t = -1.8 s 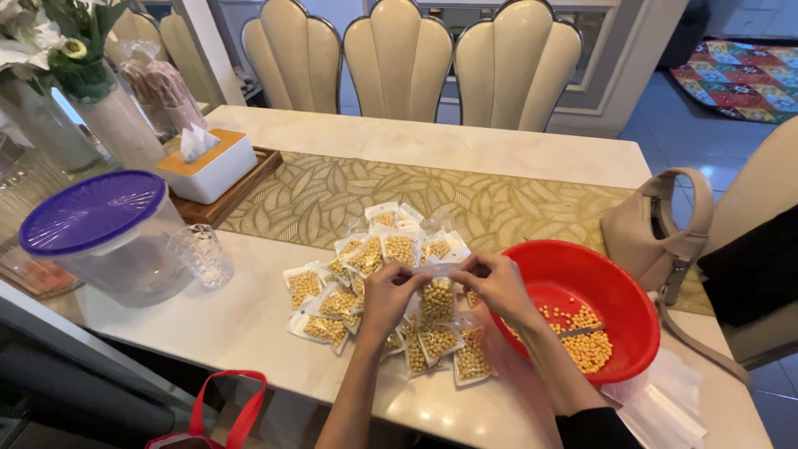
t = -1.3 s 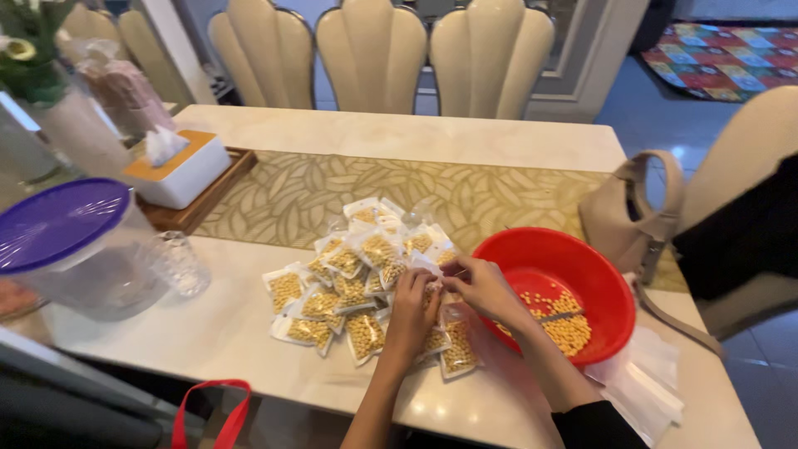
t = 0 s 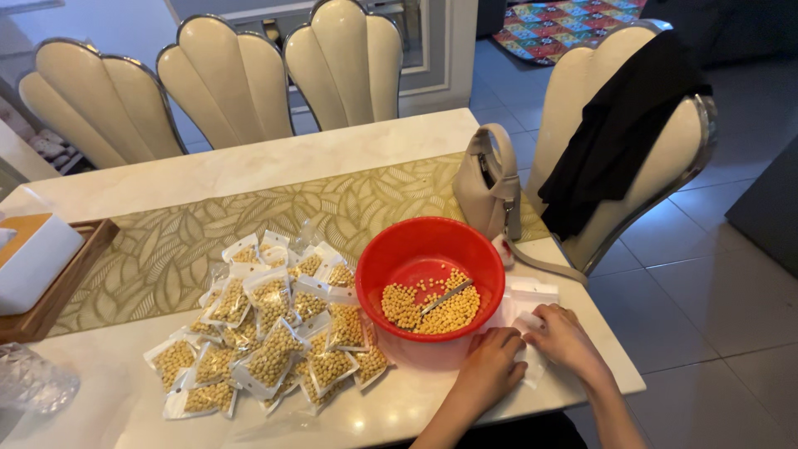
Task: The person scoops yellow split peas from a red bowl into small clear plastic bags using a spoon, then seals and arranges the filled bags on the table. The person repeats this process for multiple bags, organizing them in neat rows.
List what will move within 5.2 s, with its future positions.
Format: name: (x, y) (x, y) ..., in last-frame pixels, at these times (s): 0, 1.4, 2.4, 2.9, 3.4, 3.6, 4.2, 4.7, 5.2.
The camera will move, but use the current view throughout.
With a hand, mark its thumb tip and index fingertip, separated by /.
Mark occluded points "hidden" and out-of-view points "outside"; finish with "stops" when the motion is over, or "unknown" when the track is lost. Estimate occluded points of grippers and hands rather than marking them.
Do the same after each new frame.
small clear zip bag: (521, 322) (410, 261) (421, 260) (385, 265) (370, 252) (370, 253) (376, 261) (377, 261) (383, 252)
metal spoon: (445, 297) (445, 297) (445, 297) (435, 301) (432, 275) (440, 255) (457, 287) (448, 284) (458, 238)
red plastic bowl: (430, 278) (430, 278) (430, 278) (430, 278) (412, 257) (412, 258) (419, 264) stops
left hand: (522, 369)/(520, 346) (432, 264)/(428, 266) (435, 278)/(425, 240) (401, 275)/(379, 251) (384, 259)/(359, 229) (383, 262)/(358, 230) (390, 271)/(364, 241) (393, 270)/(367, 238) (402, 267)/(376, 226)
right hand: (530, 333)/(536, 319) (441, 270)/(442, 265) (445, 264)/(432, 270) (450, 302)/(442, 293) (450, 262)/(449, 261) (467, 224)/(459, 231) (476, 263)/(468, 274) (474, 259)/(465, 271) (507, 210)/(496, 220)

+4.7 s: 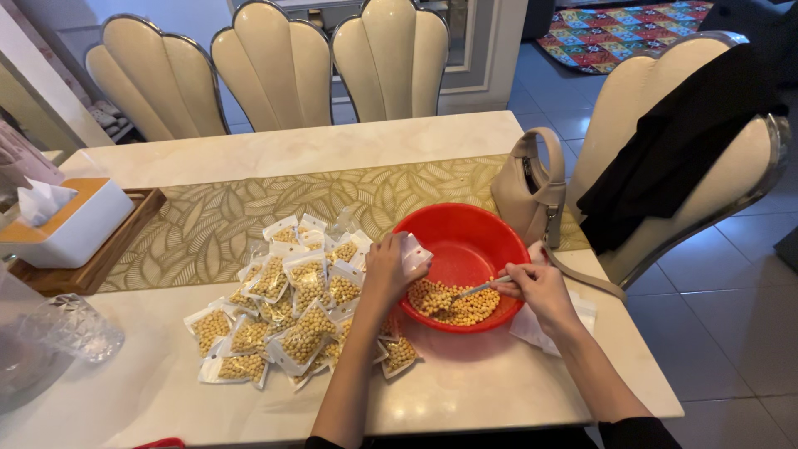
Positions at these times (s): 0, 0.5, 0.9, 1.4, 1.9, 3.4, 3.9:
small clear zip bag: (413, 257) (421, 248) (456, 249) (450, 247) (437, 250) (441, 256) (431, 251)
metal spoon: (483, 287) (497, 241) (496, 234) (491, 232) (502, 272) (483, 237) (502, 250)
left hand: (428, 268)/(405, 233) (438, 265)/(416, 222) (473, 270)/(457, 222) (460, 264)/(452, 226) (448, 266)/(432, 228) (453, 274)/(440, 236) (448, 263)/(424, 229)
right hand: (512, 264)/(501, 275) (551, 217)/(538, 227) (533, 208)/(522, 215) (532, 214)/(517, 218) (529, 260)/(519, 262) (512, 222)/(502, 226) (544, 242)/(536, 240)

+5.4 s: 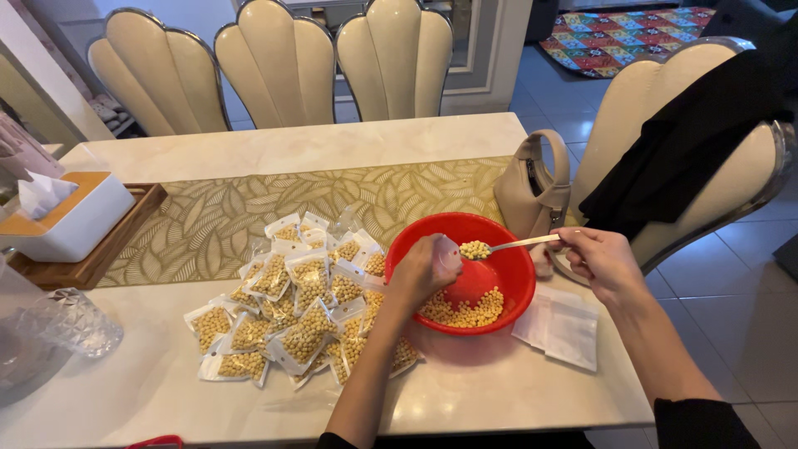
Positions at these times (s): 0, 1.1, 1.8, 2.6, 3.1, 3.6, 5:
metal spoon: (509, 246) (471, 271) (486, 293) (506, 233) (461, 238) (505, 236) (506, 250)
left hand: (456, 273)/(437, 235) (449, 261)/(420, 227) (452, 263)/(424, 227) (457, 274)/(437, 237) (457, 273)/(442, 236) (454, 270)/(429, 232) (454, 270)/(434, 242)
right hand: (564, 232)/(553, 238) (497, 271)/(489, 264) (508, 277)/(499, 279) (546, 217)/(538, 223) (466, 228)/(462, 228) (543, 217)/(530, 223) (557, 236)/(549, 234)

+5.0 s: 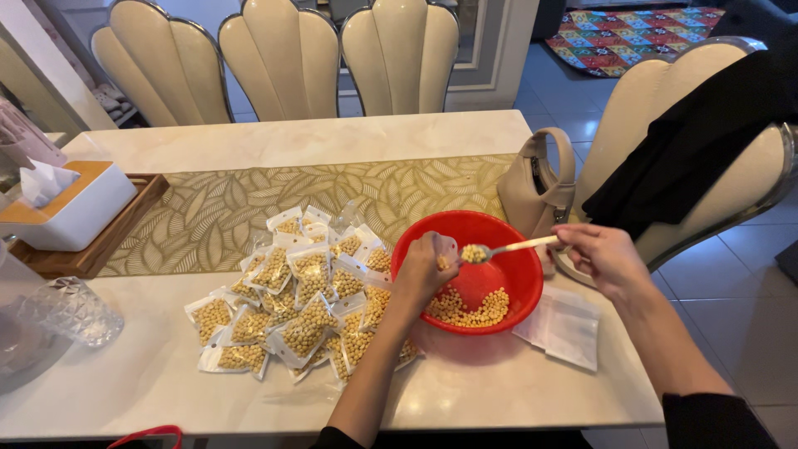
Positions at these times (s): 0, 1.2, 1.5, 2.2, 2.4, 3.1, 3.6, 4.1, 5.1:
small clear zip bag: (444, 256) (430, 242) (430, 245) (437, 250) (450, 255) (450, 262) (454, 272) stops
metal spoon: (510, 247) (472, 280) (480, 296) (503, 259) (506, 238) (472, 222) (471, 242) (468, 248) (513, 249)
left hand: (457, 266)/(437, 237) (445, 241)/(417, 225) (448, 244)/(419, 227) (454, 254)/(431, 241) (464, 264)/(444, 241) (451, 248)/(438, 239) (437, 250)/(435, 249) (446, 257)/(438, 251) (453, 256)/(444, 249)
right hand: (562, 233)/(554, 232) (507, 278)/(499, 275) (508, 290)/(502, 289) (547, 247)/(537, 253) (551, 226)/(542, 232) (485, 206)/(480, 211) (488, 223)/(482, 225) (481, 232)/(476, 235) (527, 238)/(522, 239)

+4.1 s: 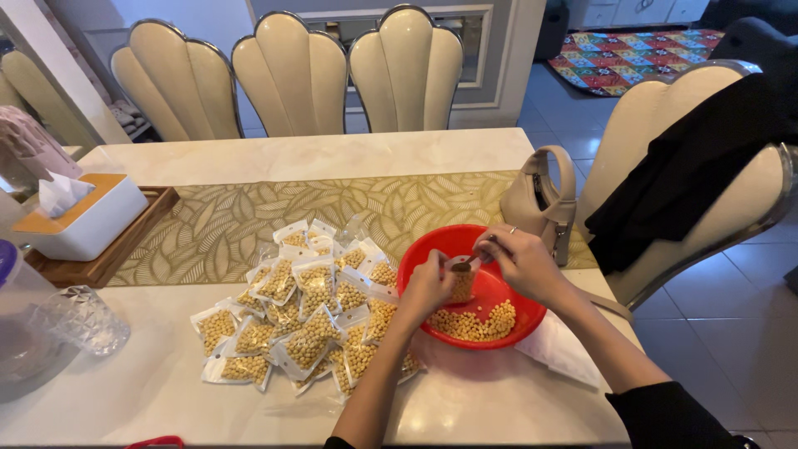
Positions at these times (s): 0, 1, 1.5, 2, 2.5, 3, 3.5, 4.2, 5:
small clear zip bag: (459, 282) (462, 280) (459, 275) (466, 283) (469, 289) (472, 280) (470, 278) (471, 279) (443, 266)
metal spoon: (473, 258) (516, 260) (487, 295) (472, 312) stops
left hand: (451, 268)/(443, 263) (458, 267)/(449, 260) (451, 257)/(445, 257) (461, 264)/(454, 260) (465, 268)/(461, 261) (460, 267)/(451, 267) (464, 267)/(460, 264) (460, 266)/(459, 263) (441, 275)/(435, 263)
right hand: (485, 243)/(480, 246) (530, 250)/(525, 251) (488, 332)/(484, 310) (473, 271)/(475, 269) (470, 269)/(471, 266) (480, 262)/(484, 259) (477, 268)/(478, 266) (480, 261)/(482, 262) (465, 245)/(462, 246)

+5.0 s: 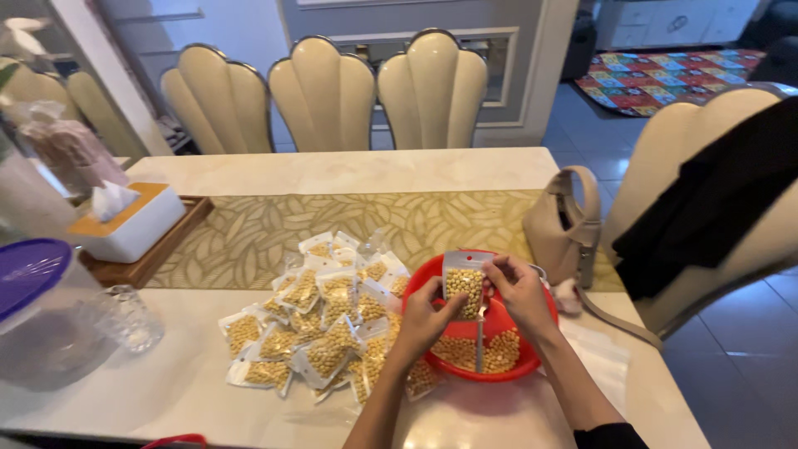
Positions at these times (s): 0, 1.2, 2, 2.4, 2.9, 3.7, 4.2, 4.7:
small clear zip bag: (464, 286) (371, 315) stops
empty clear zip bag: hidden hidden hidden hidden (596, 360) (608, 357) (572, 316) (508, 324)
left hand: (461, 295)/(456, 283) (424, 335)/(422, 323) (596, 412)/(593, 378) (598, 413)/(592, 378) (585, 416)/(592, 385) (591, 377)/(585, 347) (543, 305)/(520, 270) (513, 309)/(503, 315)
right hand: (487, 266)/(484, 266) (482, 297)/(481, 293) (612, 366)/(618, 355) (607, 366)/(614, 351) (604, 363)/(614, 352) (621, 336)/(623, 329) (624, 330)/(618, 335) (511, 324)/(515, 326)

